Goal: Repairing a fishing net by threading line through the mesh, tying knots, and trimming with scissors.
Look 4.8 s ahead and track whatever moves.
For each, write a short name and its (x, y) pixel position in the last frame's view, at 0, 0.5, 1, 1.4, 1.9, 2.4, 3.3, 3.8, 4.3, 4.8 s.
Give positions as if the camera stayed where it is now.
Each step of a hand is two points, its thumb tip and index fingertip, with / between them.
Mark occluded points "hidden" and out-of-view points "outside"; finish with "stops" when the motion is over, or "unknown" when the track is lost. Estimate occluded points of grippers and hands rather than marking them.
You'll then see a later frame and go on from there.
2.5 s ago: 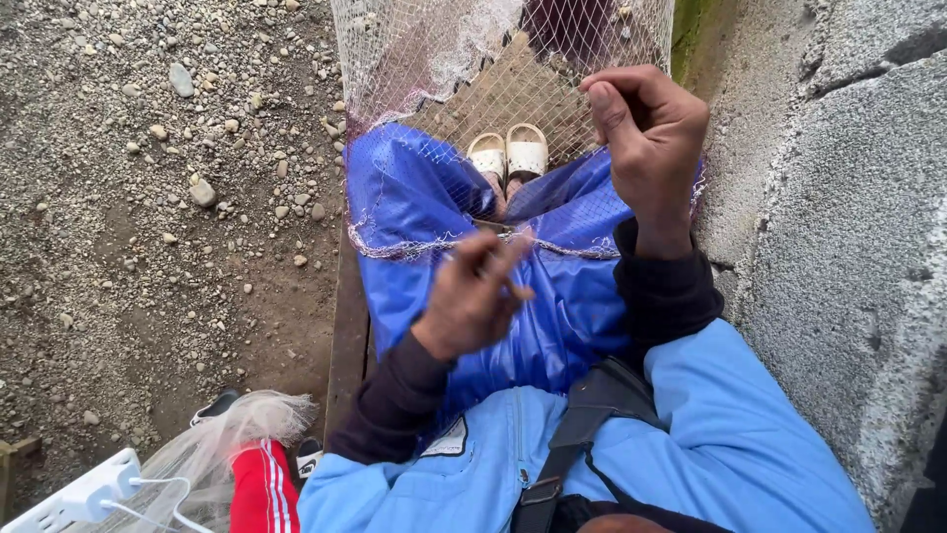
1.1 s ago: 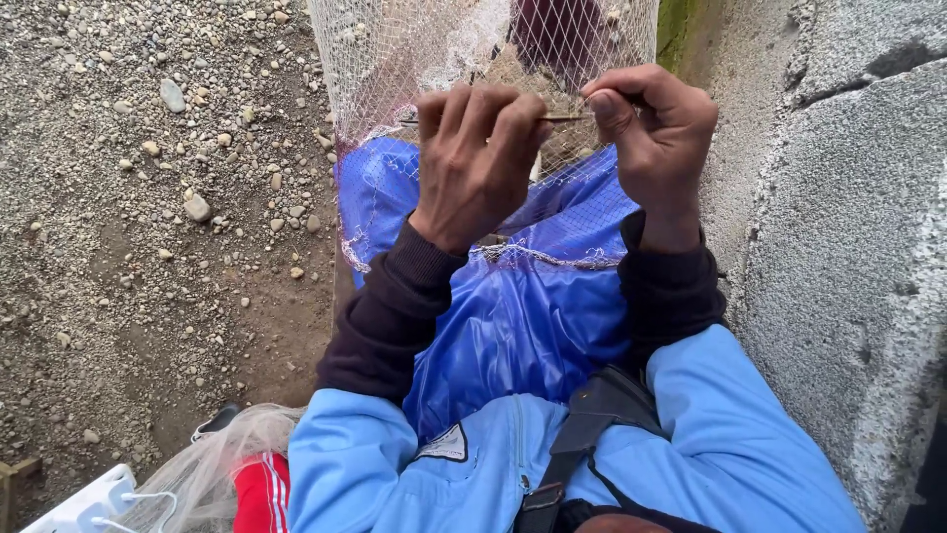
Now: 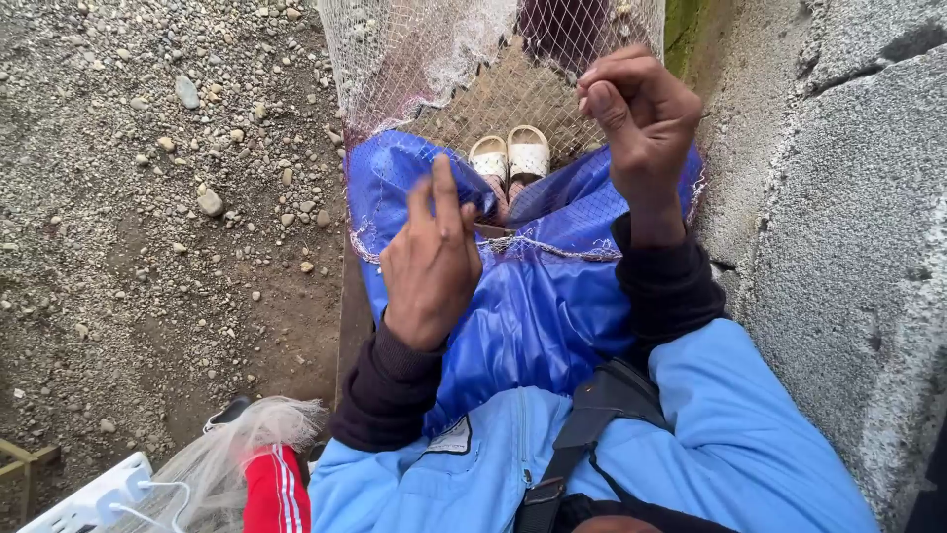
white fishing net with purple edge: (496, 107) (497, 110) (496, 108) (496, 109) (506, 115) (495, 147) (465, 160) (479, 155) (488, 157) (500, 127)
green-handled scissors: hidden hidden hidden hidden hidden hidden hidden hidden (343, 352) (531, 216)
wooden netting needle: (476, 244) hidden hidden hidden hidden hidden (721, 291) (732, 220) (741, 208) (720, 171)
left hand: (469, 210)/(447, 158) (510, 240)/(536, 205) (500, 261)/(532, 241) (522, 267)/(551, 251) (499, 272)/(505, 235) (404, 297)/(389, 263) (386, 376)/(372, 365) (387, 382)/(377, 370) (356, 362)/(335, 338) (531, 264)/(555, 208)
right hand: (591, 83)/(588, 83) (548, 85)/(564, 73) (535, 78)/(550, 105) (538, 77)/(552, 103) (523, 282)/(482, 193) (445, 314)/(426, 275) (729, 244)/(679, 221) (759, 192)/(698, 196) (738, 170)/(696, 181) (627, 139)/(637, 149)

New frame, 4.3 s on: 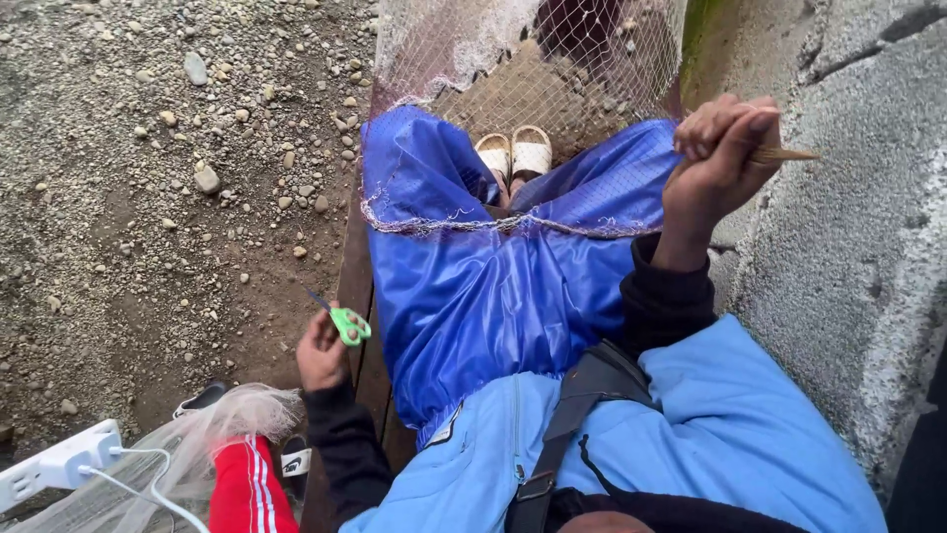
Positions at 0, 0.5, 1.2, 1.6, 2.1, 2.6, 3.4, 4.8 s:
white fishing net with purple edge: (525, 101) (537, 76) (547, 40) (550, 36) (546, 40) (530, 85) (535, 74) (528, 97)
green-handled scissors: (343, 320) (571, 151) (619, 62) (626, 58) (622, 83) (337, 295) hidden hidden
wooden netting needle: (762, 154) (744, 120) (720, 75) (724, 76) (721, 76) (591, 148) (483, 208) hidden
left hand: (356, 329)/(337, 306) (556, 209)/(583, 157) (590, 138)/(618, 83) (595, 134)/(626, 74) (590, 157)/(619, 98) (346, 315)/(331, 309) (337, 133)/(343, 136) (359, 186)/(364, 187)
right hand: (763, 115)/(720, 132) (656, 92)/(665, 105) (660, 89)/(661, 105) (662, 90)/(662, 107) (656, 92)/(657, 109) (486, 208)/(492, 204) (476, 220)/(492, 204) (488, 196)/(492, 194)

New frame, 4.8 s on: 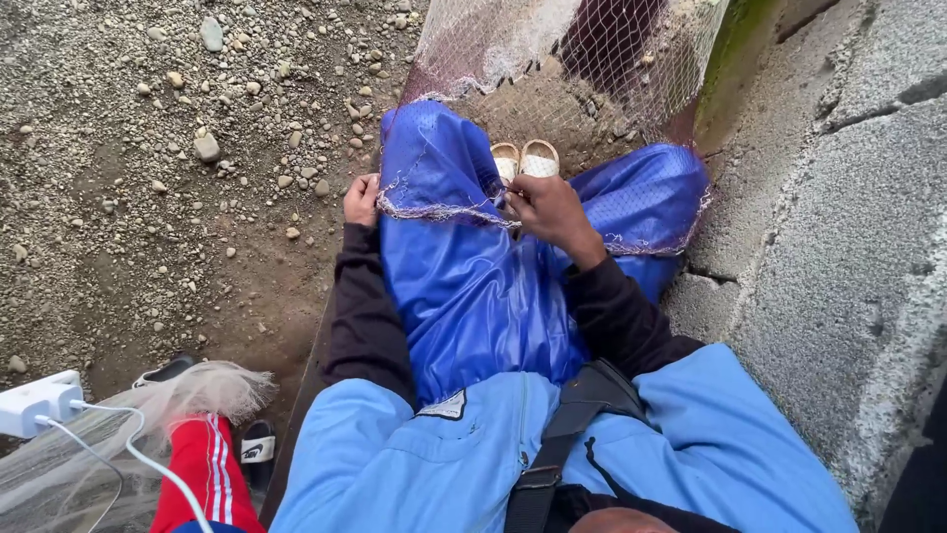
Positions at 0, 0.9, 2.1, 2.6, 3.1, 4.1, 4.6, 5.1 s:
white fishing net with purple edge: (555, 111) (562, 74) (580, 165) (564, 130) (586, 117) (531, 122) (495, 125) (555, 121)
wooden netting needle: hidden hidden hidden (735, 161) (750, 169) (685, 149) (661, 142) (695, 137)
left hand: (374, 176)/(378, 177) (348, 182)/(352, 182) (547, 367)/(571, 334) (561, 338)/(576, 312) (400, 152)/(410, 150) (310, 142)/(317, 155) (278, 146)/(280, 157) (397, 127)/(392, 119)
right hand: (509, 199)/(513, 197) (558, 173)/(555, 180) (817, 175)/(809, 192) (720, 145)/(711, 159) (739, 139)/(726, 153) (674, 137)/(673, 140) (647, 145)/(647, 145) (682, 139)/(674, 144)

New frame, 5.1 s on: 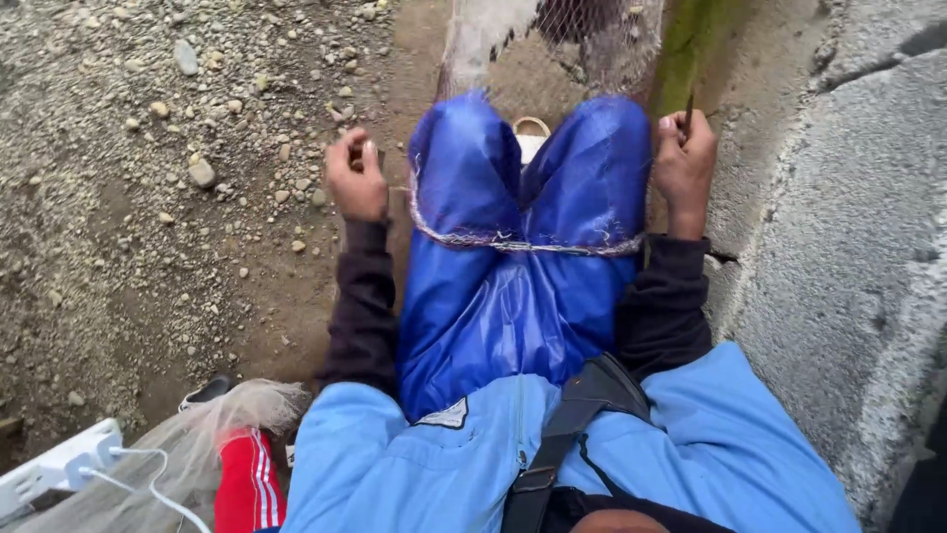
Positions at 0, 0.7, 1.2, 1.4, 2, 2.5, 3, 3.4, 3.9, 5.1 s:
white fishing net with purple edge: (536, 118) (544, 124) (514, 149) (527, 144) (535, 138) (527, 140) (527, 135) (533, 136) (536, 140) (513, 92)
green-handled scissors: (368, 335) (368, 335) (368, 335) (368, 335) (368, 335) (368, 335) (362, 329) (362, 330) (360, 318) (516, 157)
wooden netting needle: (688, 118) (696, 144) (700, 151) (702, 153) (708, 163) (648, 148) (645, 131) (637, 133) (644, 134) (663, 86)
left hand: (374, 147)/(368, 140) (418, 258)/(416, 251) (340, 258)/(344, 271) (371, 227)/(369, 233) (417, 224)/(407, 215) (358, 308)/(353, 308) (375, 324)/(364, 320) (376, 328)/(361, 320) (373, 329)/(354, 317) (521, 189)/(537, 147)
right hand: (673, 123)/(665, 128) (667, 148)/(684, 170) (652, 243)/(678, 258) (650, 209)/(677, 226) (653, 146)/(668, 172) (600, 138)/(616, 161) (601, 123)/(617, 149) (598, 125)/(617, 150) (602, 127)/(619, 149) (605, 55)/(618, 73)

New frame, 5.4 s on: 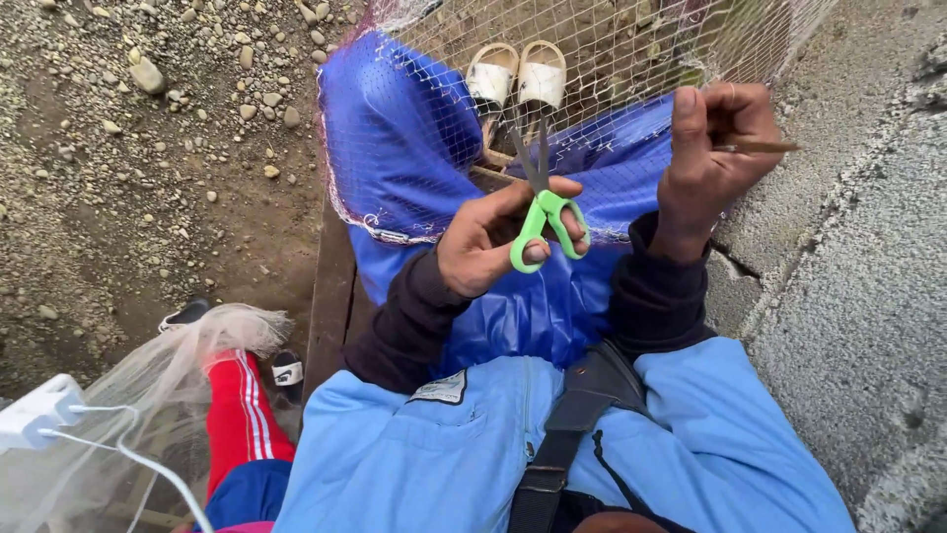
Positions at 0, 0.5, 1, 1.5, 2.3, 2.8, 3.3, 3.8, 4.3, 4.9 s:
white fishing net with purple edge: (547, 92) (515, 129) (516, 124) (518, 109) (522, 92) (528, 84) (534, 74) (535, 77) (523, 114) (517, 116)
green-handled scissors: (545, 201) (538, 199) (535, 193) (522, 167) (520, 138) (517, 132) (518, 126) (517, 128) (534, 197) (563, 184)
wooden netting needle: (744, 147) (745, 179) (754, 179) (756, 181) (750, 177) stops
left hand: (546, 251)/(574, 187) (551, 244)/(565, 178) (548, 242)/(561, 170) (504, 201)/(532, 136) (490, 175)/(532, 106) (484, 167)/(526, 103) (487, 155)/(522, 103) (478, 160)/(519, 97) (529, 249)/(558, 182) (564, 228)/(599, 178)
right hand: (690, 85)/(699, 113) (715, 117)/(719, 140) (721, 116)/(727, 141) (725, 115)/(728, 138) (716, 113)/(724, 138) stops

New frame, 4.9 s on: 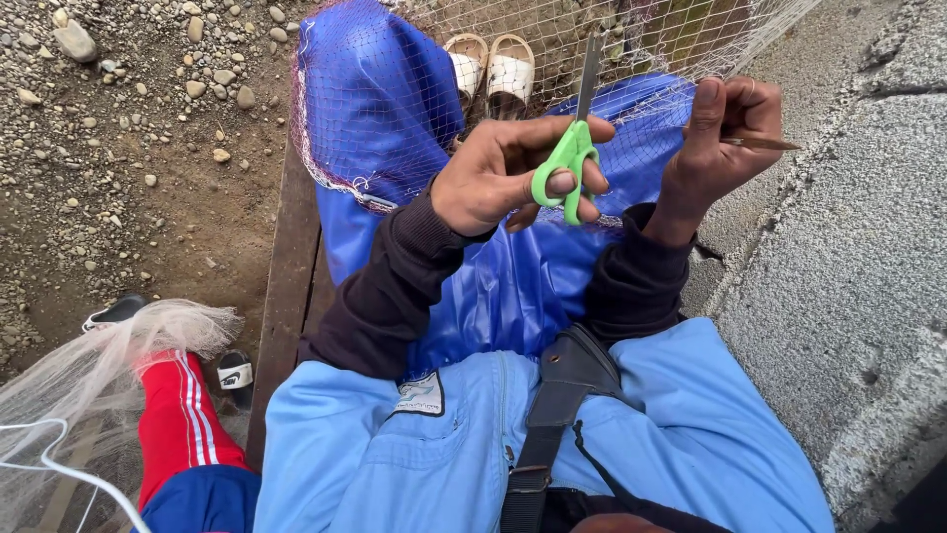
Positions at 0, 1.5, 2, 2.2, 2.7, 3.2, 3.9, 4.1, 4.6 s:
white fishing net with purple edge: (518, 81) (520, 83) (518, 85) (519, 84) (521, 82) (522, 84) (523, 86) (528, 72) (543, 49)
green-handled scissors: (579, 136) (586, 118) (589, 120) (588, 116) (588, 113) (584, 112) (542, 139) (540, 121) (534, 103)
left hand: (577, 182)/(609, 136) (580, 161)/(615, 121) (583, 167)/(618, 124) (583, 159)/(619, 112) (583, 159)/(619, 115) (585, 160)/(616, 121) (523, 187)/(542, 112) (515, 168)/(540, 94) (477, 136)/(509, 90)

